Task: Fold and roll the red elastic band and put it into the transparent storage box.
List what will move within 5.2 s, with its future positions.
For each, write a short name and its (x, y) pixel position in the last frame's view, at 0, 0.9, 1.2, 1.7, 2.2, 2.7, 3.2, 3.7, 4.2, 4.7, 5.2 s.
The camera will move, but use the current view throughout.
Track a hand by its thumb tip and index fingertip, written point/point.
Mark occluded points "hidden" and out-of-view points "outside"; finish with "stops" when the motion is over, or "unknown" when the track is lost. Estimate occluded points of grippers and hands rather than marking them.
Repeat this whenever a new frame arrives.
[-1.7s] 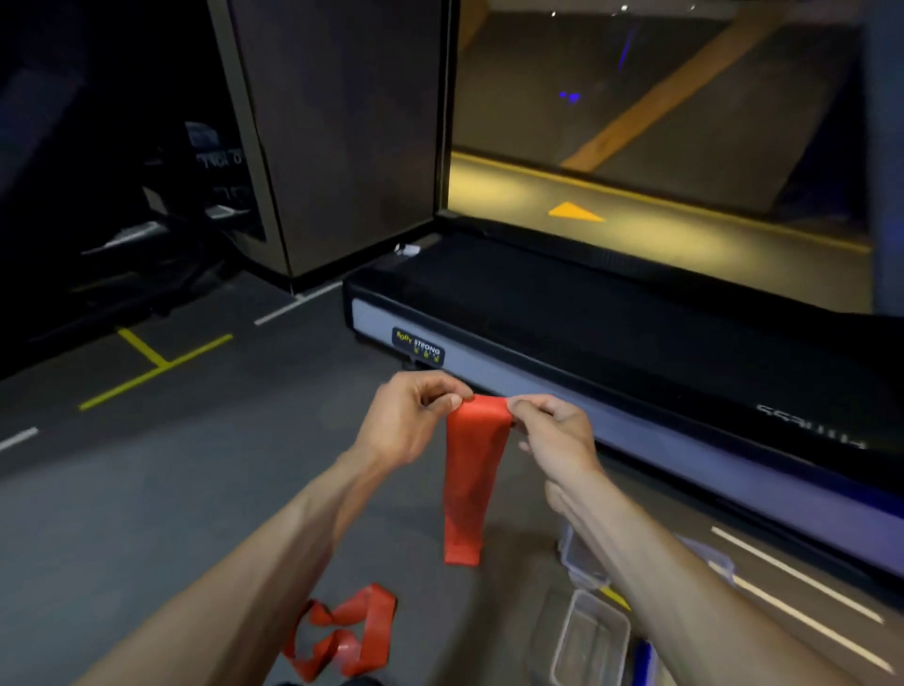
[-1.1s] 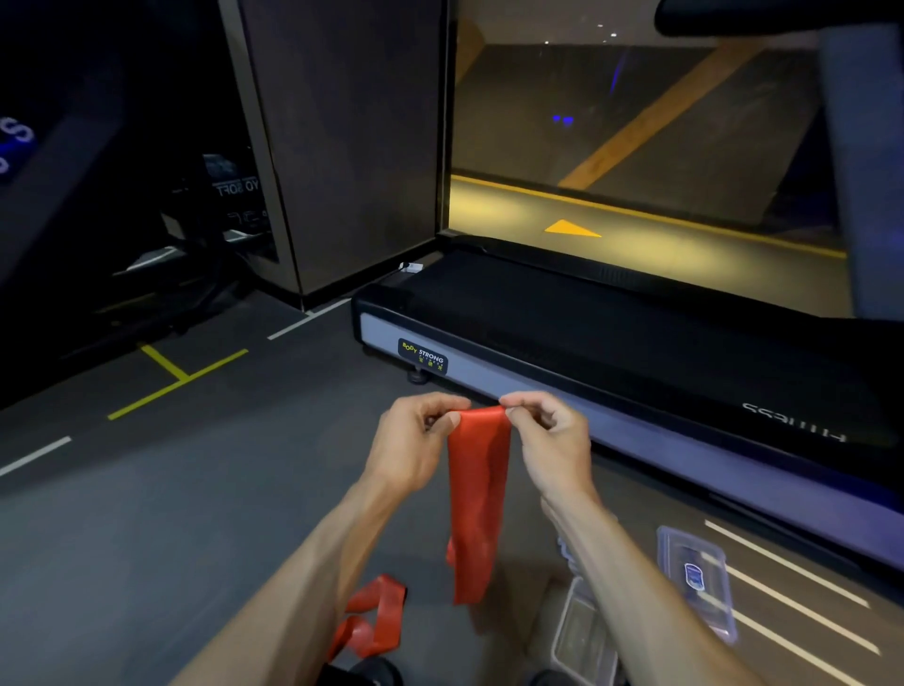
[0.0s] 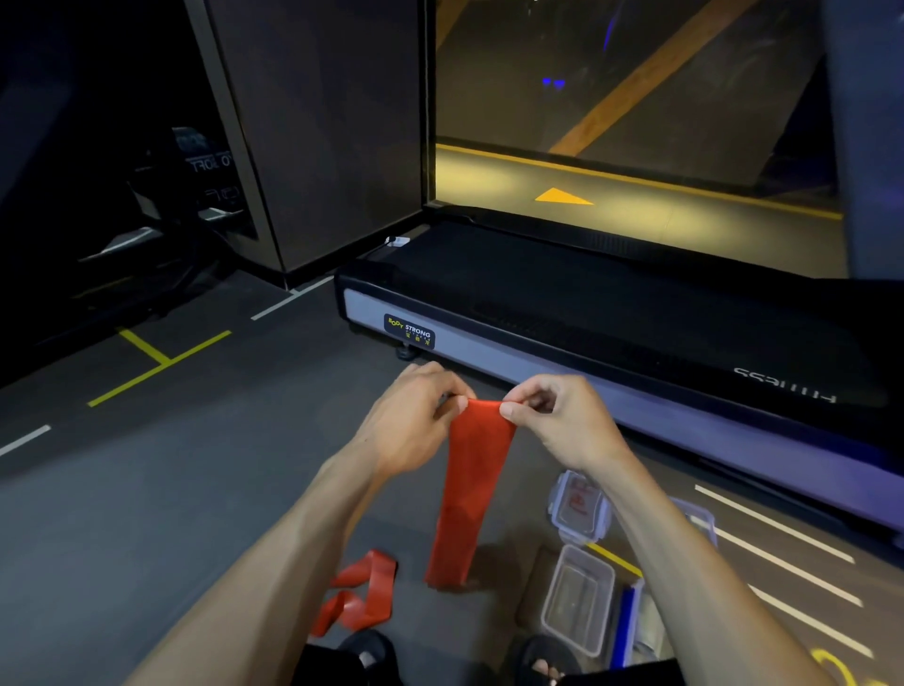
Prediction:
red elastic band: (469, 484) (487, 482) (487, 481) (478, 479) (473, 483) (478, 475) (480, 471) (479, 475) (486, 467) (478, 477) (487, 463)
left hand: (463, 396)/(473, 399) (475, 398)/(489, 403) (474, 408)/(489, 401) (477, 395)/(490, 398) (470, 400)/(482, 402) (473, 392)/(489, 387) (484, 395)/(490, 392) (481, 400)/(483, 385) (481, 408)/(490, 375) (481, 410)/(484, 408) (483, 400)/(492, 396)
right hand: (500, 407)/(506, 410) (515, 416)/(501, 410) (518, 411)/(501, 408) (518, 409)/(506, 411) (503, 407)/(504, 413) (502, 392)/(513, 414) (510, 393)/(522, 416) (490, 402)/(493, 409) (499, 396)/(497, 407) (482, 413)/(491, 413) (494, 385)/(506, 401)

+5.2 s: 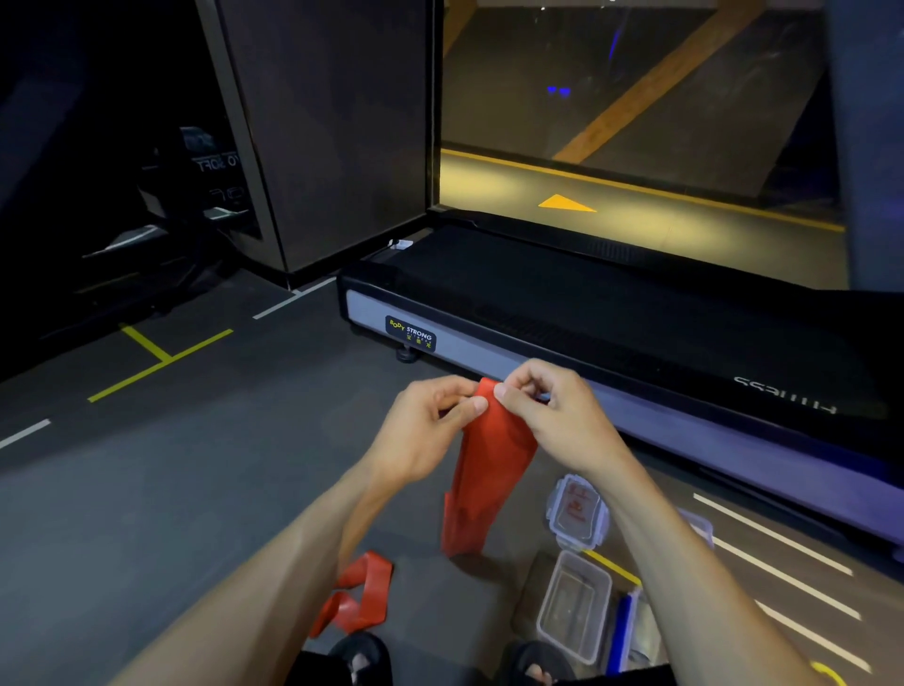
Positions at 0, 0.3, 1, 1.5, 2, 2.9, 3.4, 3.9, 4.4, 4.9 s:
red elastic band: (486, 464) (488, 466) (476, 482) (482, 474) (486, 481) (486, 478) (483, 479) (492, 477) (493, 482) (487, 484)
left hand: (483, 400)/(493, 397) (487, 397)/(494, 369) (479, 398)/(487, 398) (484, 398)/(488, 373) (486, 401)/(496, 400) (488, 397)/(499, 396) (488, 396)/(492, 401) (492, 406)/(504, 418) (498, 406)/(511, 388) (497, 397)/(503, 404)
right hand: (495, 386)/(506, 402) (499, 384)/(500, 406) (487, 400)/(494, 407) (492, 384)/(496, 404) (488, 399)/(497, 414) (504, 378)/(505, 401) (492, 399)/(500, 404) (510, 385)/(521, 404) (517, 380)/(527, 421) (501, 393)/(511, 410)

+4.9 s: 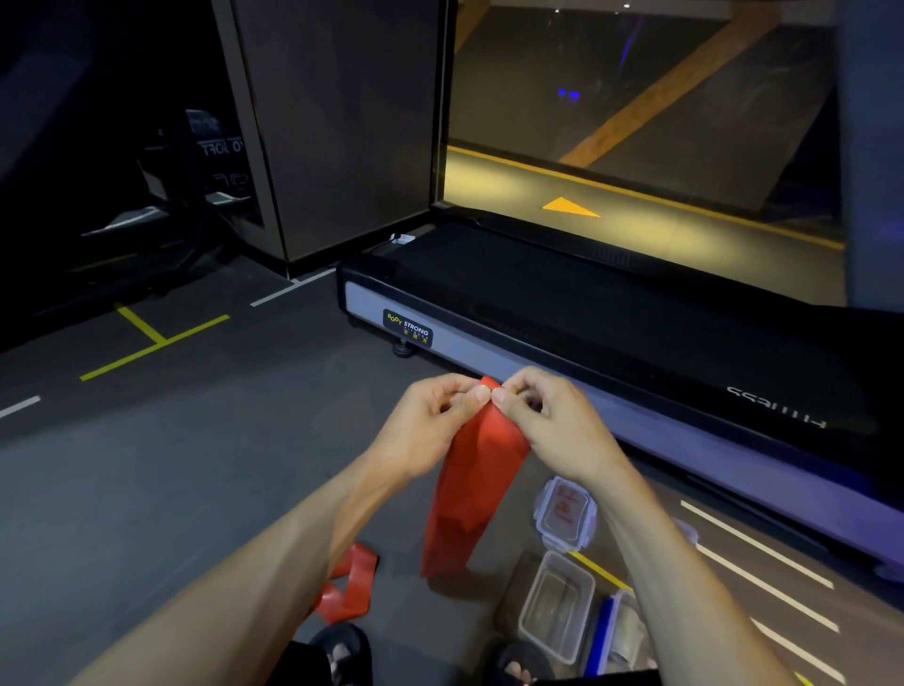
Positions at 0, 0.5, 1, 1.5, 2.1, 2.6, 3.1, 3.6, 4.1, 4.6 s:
left hand: (489, 392)/(495, 399) (488, 398)/(501, 369) (488, 401)/(493, 402) (485, 396)/(503, 397) (491, 397)/(502, 389) (496, 403)/(511, 383) (486, 397)/(502, 370) (486, 394)/(500, 391) (481, 395)/(499, 391) (477, 394)/(492, 394)
right hand: (494, 388)/(503, 406) (510, 372)/(521, 414) (488, 406)/(497, 408) (508, 377)/(518, 398) (511, 373)/(519, 425) (503, 387)/(515, 398) (510, 373)/(518, 419) (490, 403)/(502, 400) (503, 381)/(511, 404) (497, 381)/(507, 425)

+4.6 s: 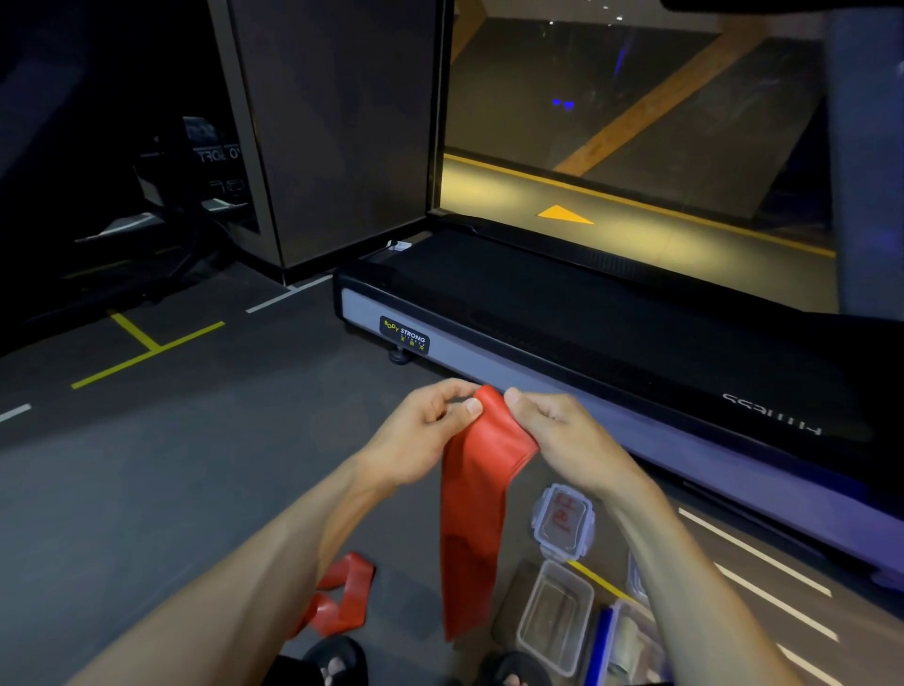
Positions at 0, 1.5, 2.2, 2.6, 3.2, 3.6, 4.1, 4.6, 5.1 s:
red elastic band: (475, 498) (470, 503) (487, 484) (473, 497) (489, 466) (489, 471) (475, 475) (462, 487) (469, 483)
left hand: (475, 404)/(491, 404) (474, 416)/(487, 428) (482, 416)/(491, 405) (477, 408)/(486, 391) (468, 414)/(474, 407) (471, 435)/(465, 431) (462, 424)/(466, 433) (462, 465)/(464, 455) (476, 473)/(487, 466)
right hand: (496, 391)/(506, 435) (505, 381)/(536, 423) (486, 414)/(491, 429) (488, 400)/(493, 402) (500, 386)/(504, 393) (496, 372)/(500, 380) (498, 375)/(501, 382) (466, 383)/(468, 385) (473, 379)/(476, 382)

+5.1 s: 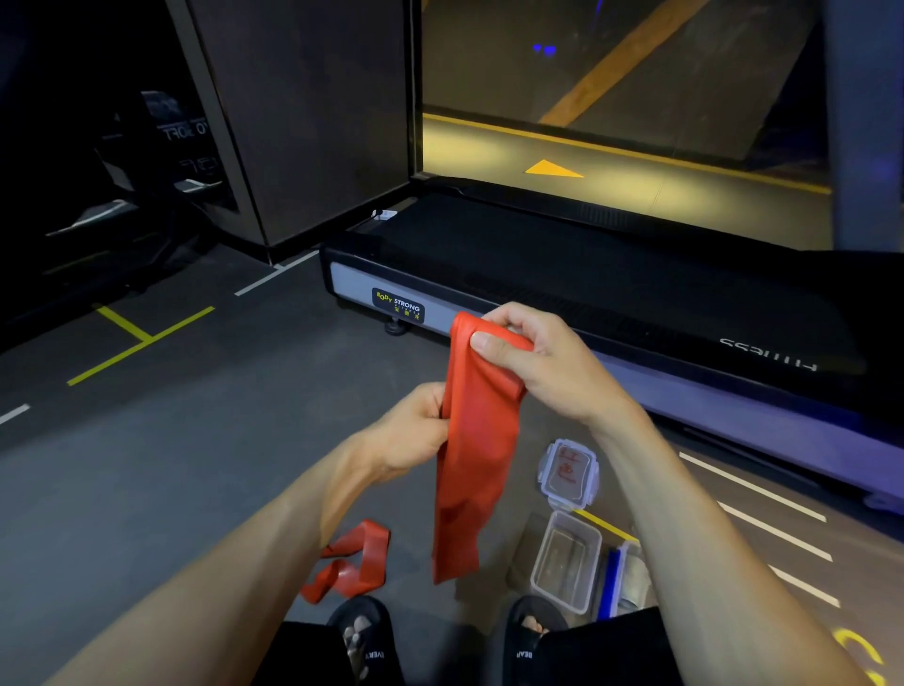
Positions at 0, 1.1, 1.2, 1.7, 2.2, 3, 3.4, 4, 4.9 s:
red elastic band: (476, 441) (477, 437) (478, 442) (479, 457) (460, 445) (462, 456) (462, 465) (460, 464) (460, 472)
left hand: (482, 432)/(492, 424) (454, 399)/(478, 404) (453, 398)/(481, 403) (465, 401)/(487, 405) (448, 413)/(467, 417) (455, 420)/(468, 428) stops
right hand: (473, 338)/(476, 341) (508, 321)/(508, 335) (509, 324)/(509, 342) (505, 335)/(514, 366) (504, 347)/(506, 369) (501, 359)/(512, 382) (506, 363)/(509, 390) (494, 362)/(487, 391) (483, 378)/(476, 406)

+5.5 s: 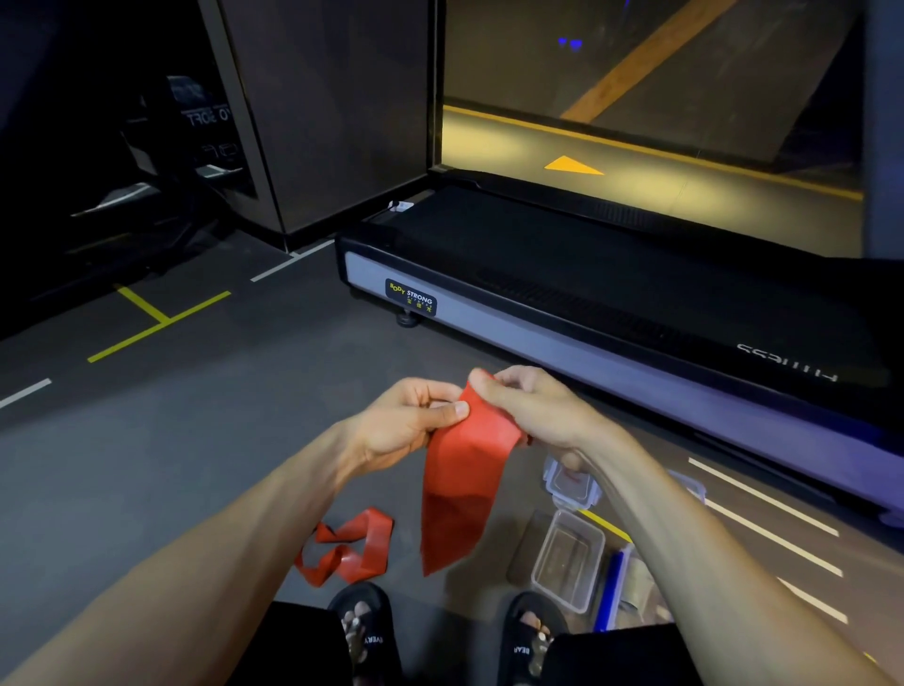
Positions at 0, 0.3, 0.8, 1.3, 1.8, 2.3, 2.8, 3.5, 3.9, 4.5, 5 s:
red elastic band: (463, 470) (466, 476) (472, 454) (474, 473) (495, 441) (478, 451) (480, 441) (488, 449) (494, 446) (493, 442) (502, 397)
left hand: (469, 410)/(481, 418) (477, 405)/(484, 401) (475, 398)/(489, 372) (478, 389)/(493, 389) (488, 395)/(497, 399) (478, 379)/(486, 400) (482, 380)/(495, 365) (488, 392)/(473, 418) (485, 392)/(499, 382) (491, 401)/(493, 377) (476, 402)/(481, 408)
right hand: (470, 373)/(479, 399) (478, 369)/(481, 388) (484, 363)/(506, 411) (484, 380)/(491, 393) (498, 353)/(505, 364) (505, 345)/(516, 381) (508, 346)/(513, 393) (508, 343)/(514, 371) (511, 340)/(544, 393) (491, 357)/(500, 366) (499, 321)/(508, 332)

